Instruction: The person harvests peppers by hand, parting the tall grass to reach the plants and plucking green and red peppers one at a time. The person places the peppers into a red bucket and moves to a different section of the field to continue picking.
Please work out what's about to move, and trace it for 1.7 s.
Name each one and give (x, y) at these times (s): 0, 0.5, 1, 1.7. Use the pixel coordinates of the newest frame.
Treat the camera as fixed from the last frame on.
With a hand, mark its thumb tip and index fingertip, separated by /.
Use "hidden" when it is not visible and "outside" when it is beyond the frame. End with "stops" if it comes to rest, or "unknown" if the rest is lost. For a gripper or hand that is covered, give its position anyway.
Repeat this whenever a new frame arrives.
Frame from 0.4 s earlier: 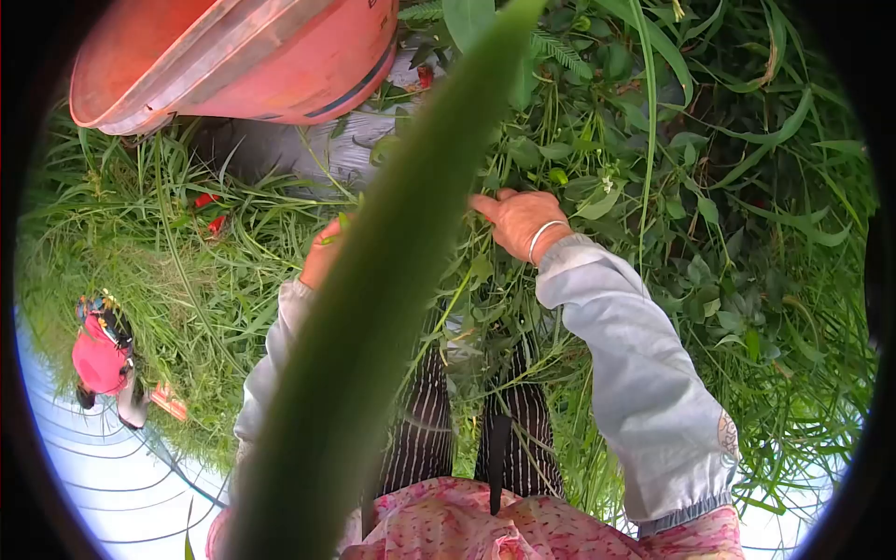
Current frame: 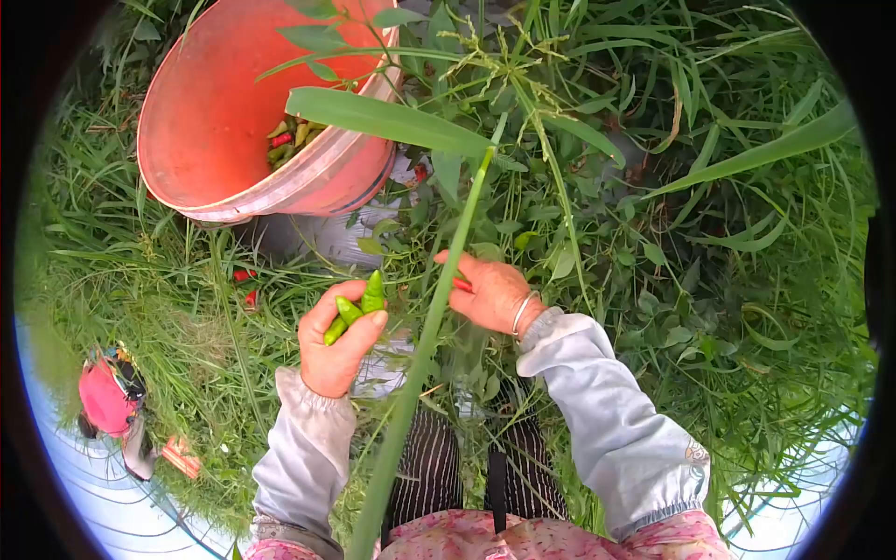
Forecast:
bunch of green peppers: (356, 307) (195, 108) hidden hidden
red pepper: (461, 284) (224, 101) hidden hidden
left hand: (375, 320)/(366, 292) (164, 122)/(147, 88) (265, 256)/(272, 232) (548, 98)/(574, 81)
right hand: (455, 296)/(443, 260) (179, 147)/(278, 49) (283, 190)/(266, 121) (542, 286)/(557, 246)

